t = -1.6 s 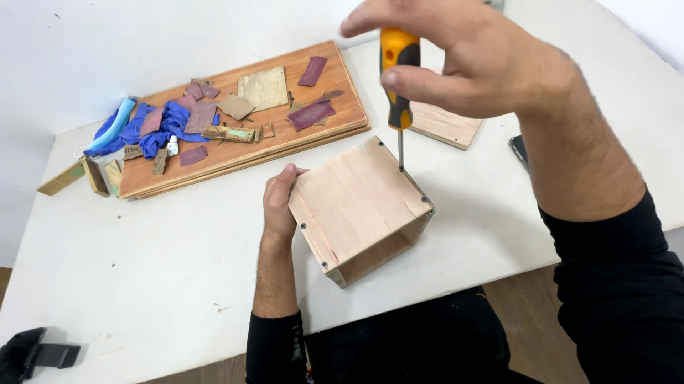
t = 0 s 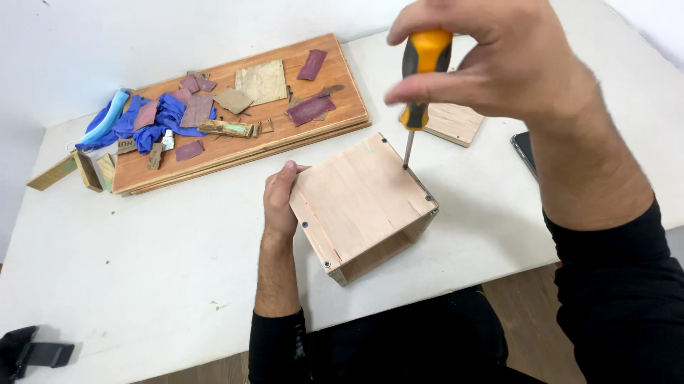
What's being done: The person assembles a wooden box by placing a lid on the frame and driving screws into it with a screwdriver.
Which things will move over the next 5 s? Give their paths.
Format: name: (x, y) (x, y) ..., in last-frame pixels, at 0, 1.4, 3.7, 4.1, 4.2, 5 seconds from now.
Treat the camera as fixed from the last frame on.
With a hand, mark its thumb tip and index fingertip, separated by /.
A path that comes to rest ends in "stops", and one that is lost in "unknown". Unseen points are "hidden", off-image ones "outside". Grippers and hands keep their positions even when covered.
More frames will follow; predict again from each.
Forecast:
right hand: (387, 88)/(398, 41) (403, 66)/(385, 31) unknown

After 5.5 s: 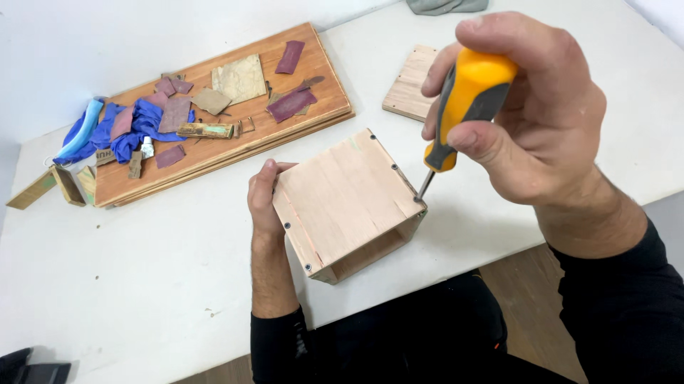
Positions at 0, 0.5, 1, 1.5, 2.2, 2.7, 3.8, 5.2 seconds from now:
yellow and black screwdriver: (454, 123) (444, 121) (421, 146) (444, 138) (437, 138) (438, 126) (524, 127) (424, 144)
left hand: (271, 162)/(303, 173) (272, 163)/(303, 174) (272, 162)/(305, 174) (272, 163)/(305, 174) (273, 162)/(306, 174) (273, 162)/(305, 173) (260, 164)/(287, 189) (397, 288)/(369, 272)
right hand: (457, 135)/(472, 37) (441, 127)/(445, 43) (429, 132)/(389, 95) (418, 120)/(424, 79) (443, 119)/(397, 89) (437, 120)/(400, 69) (512, 86)/(511, 60) (422, 156)/(419, 134)

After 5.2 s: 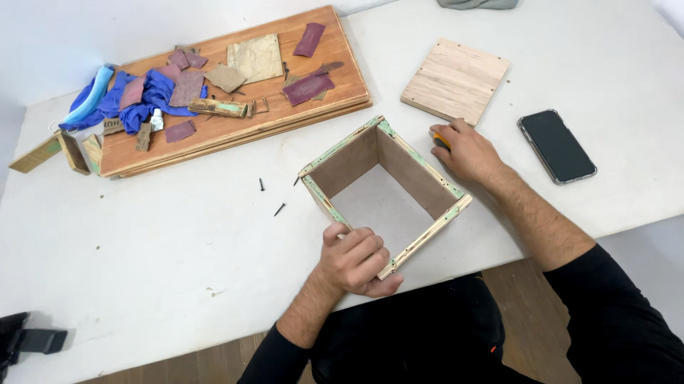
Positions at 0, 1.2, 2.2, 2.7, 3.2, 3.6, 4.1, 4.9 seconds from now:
yellow and black screwdriver: (439, 139) (450, 138) (473, 167) stops
wooden box frame: (385, 195) (380, 182) (378, 166) (382, 169) (364, 175) stops
square plywood lid: (455, 82) (455, 82) (446, 87) (447, 77) (458, 63) (486, 154) (419, 168) (382, 165)
left hand: (406, 280)/(378, 262) (353, 268)/(328, 229) (341, 258)/(332, 223) (331, 254)/(322, 221) (345, 246)/(316, 213) (443, 266)/(465, 250) (433, 258)/(440, 242) (401, 244)/(324, 208)
right hand: (437, 150)/(436, 128) (439, 139)/(446, 116) (450, 50)/(477, 53) (446, 18)/(478, 37) outside outside/(448, 17) (504, 87)/(411, 58) (443, 77)/(403, 73)

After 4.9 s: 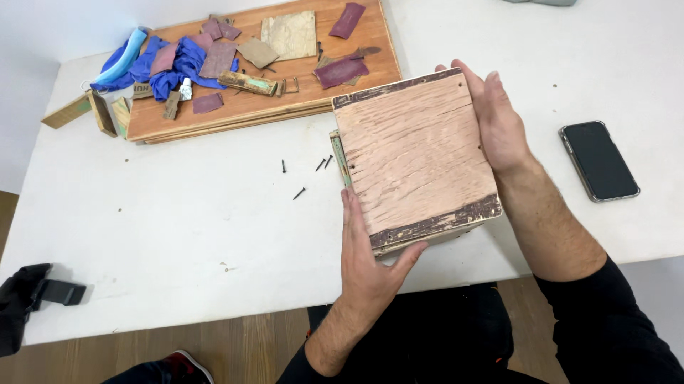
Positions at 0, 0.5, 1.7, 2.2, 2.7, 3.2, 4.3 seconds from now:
square plywood lid: (417, 160) (413, 171) (412, 174) (410, 175) (408, 174) (408, 174) (403, 179)
left hand: (425, 243)/(351, 197) (416, 244)/(355, 198) (406, 250)/(343, 199) (405, 248)/(341, 199) (397, 252)/(340, 200) (404, 250)/(344, 202) (297, 197)/(297, 195)
right hand: (498, 73)/(450, 64) (484, 85)/(433, 86) (472, 204)/(470, 150) (467, 201)/(468, 151) (482, 202)/(473, 159) (485, 207)/(473, 156) (489, 211)/(468, 193)

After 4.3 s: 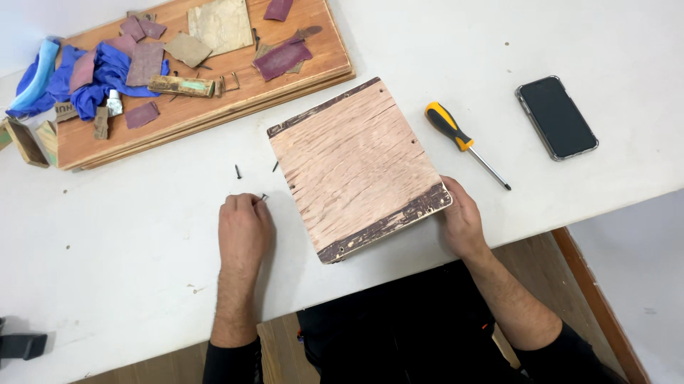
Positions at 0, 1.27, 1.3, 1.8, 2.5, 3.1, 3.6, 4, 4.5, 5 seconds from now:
yellow and black screwdriver: (464, 142) (464, 142) (464, 142) (464, 142) (458, 112) (570, 136) (519, 128) (500, 155) (475, 177) (503, 170)
black screw: (263, 198) hidden hidden hidden (430, 211) (430, 211) (430, 211) (431, 213) hidden hidden
left hand: (255, 204)/(255, 202) (439, 214)/(439, 210) (439, 215)/(440, 209) (438, 221)/(436, 212) (421, 208)/(443, 195) (417, 207)/(432, 184) (421, 208)/(438, 180) (424, 209)/(433, 184) stops
right hand: (450, 190)/(429, 173) (432, 212)/(440, 178) (432, 212)/(440, 178) (440, 219)/(440, 180) (453, 122)/(462, 86) (604, 135)/outside (529, 145)/(594, 62) (538, 164)/(564, 82) (486, 210)/(499, 156) (543, 184)/(538, 134)

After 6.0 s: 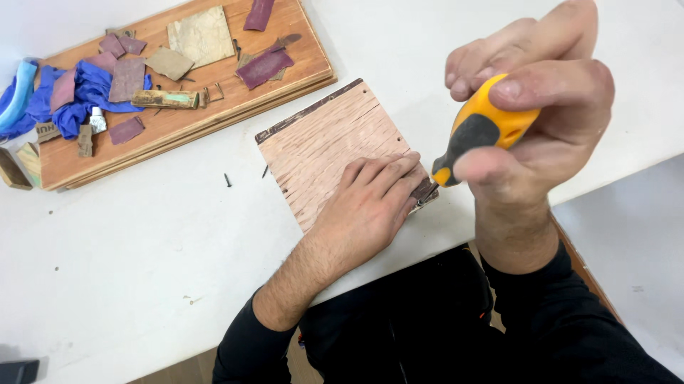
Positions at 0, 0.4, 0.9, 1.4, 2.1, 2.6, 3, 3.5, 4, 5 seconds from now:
yellow and black screwdriver: (473, 137) (474, 145) (455, 147) (459, 138) (467, 151) (462, 152) (462, 146) (470, 171) (481, 167) (478, 152)
right hand: (492, 167)/(505, 91) (539, 128)/(496, 100) (501, 131)/(452, 108) (484, 126)/(470, 72) (471, 172)/(480, 113) (447, 176)/(466, 119) (480, 144)/(458, 93) (475, 199)/(461, 140) (471, 213)/(485, 149) (469, 188)/(474, 124)

